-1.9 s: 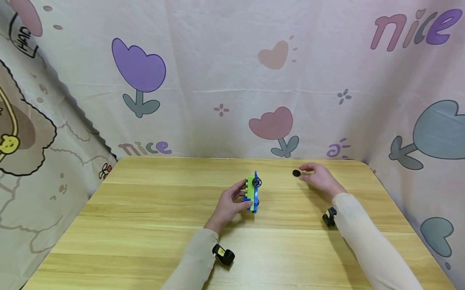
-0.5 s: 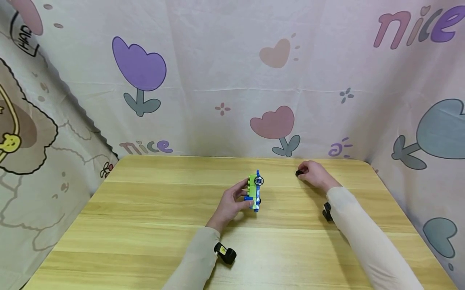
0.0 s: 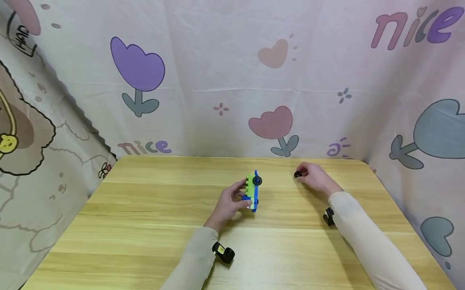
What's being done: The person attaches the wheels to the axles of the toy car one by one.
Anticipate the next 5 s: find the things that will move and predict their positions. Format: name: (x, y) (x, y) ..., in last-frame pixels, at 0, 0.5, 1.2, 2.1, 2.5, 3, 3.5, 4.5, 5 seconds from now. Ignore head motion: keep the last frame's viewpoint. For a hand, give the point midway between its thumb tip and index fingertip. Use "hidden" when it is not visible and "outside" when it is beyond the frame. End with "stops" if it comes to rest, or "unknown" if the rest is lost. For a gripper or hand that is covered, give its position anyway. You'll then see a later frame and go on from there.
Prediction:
small black toy wheel: (297, 175) (296, 177) (294, 179) (291, 185) (288, 188) (282, 193) (277, 197) (266, 203) (262, 204)
right hand: (294, 176) (293, 178) (291, 181) (287, 187) (285, 190) (278, 195) (273, 201) (261, 206) (257, 208)

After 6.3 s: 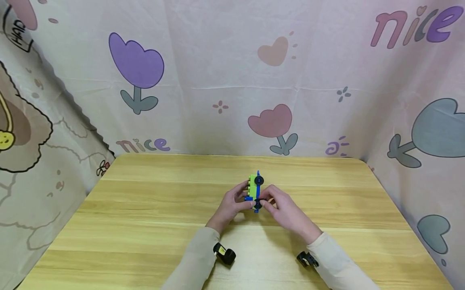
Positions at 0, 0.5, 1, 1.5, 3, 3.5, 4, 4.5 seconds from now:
green and blue toy car: (255, 191) (255, 190) (256, 191) (258, 192) (261, 201) (259, 191) (258, 182) (254, 180)
small black toy wheel: (258, 205) (258, 205) (260, 205) (260, 206) (254, 213) (249, 201) (246, 190) (244, 186)
left hand: (249, 192) (250, 192) (250, 192) (249, 193) (251, 200) (243, 189) (239, 183) (237, 181)
right hand: (256, 203) (256, 204) (257, 205) (259, 206) (266, 190) (269, 188) (267, 182) (264, 179)

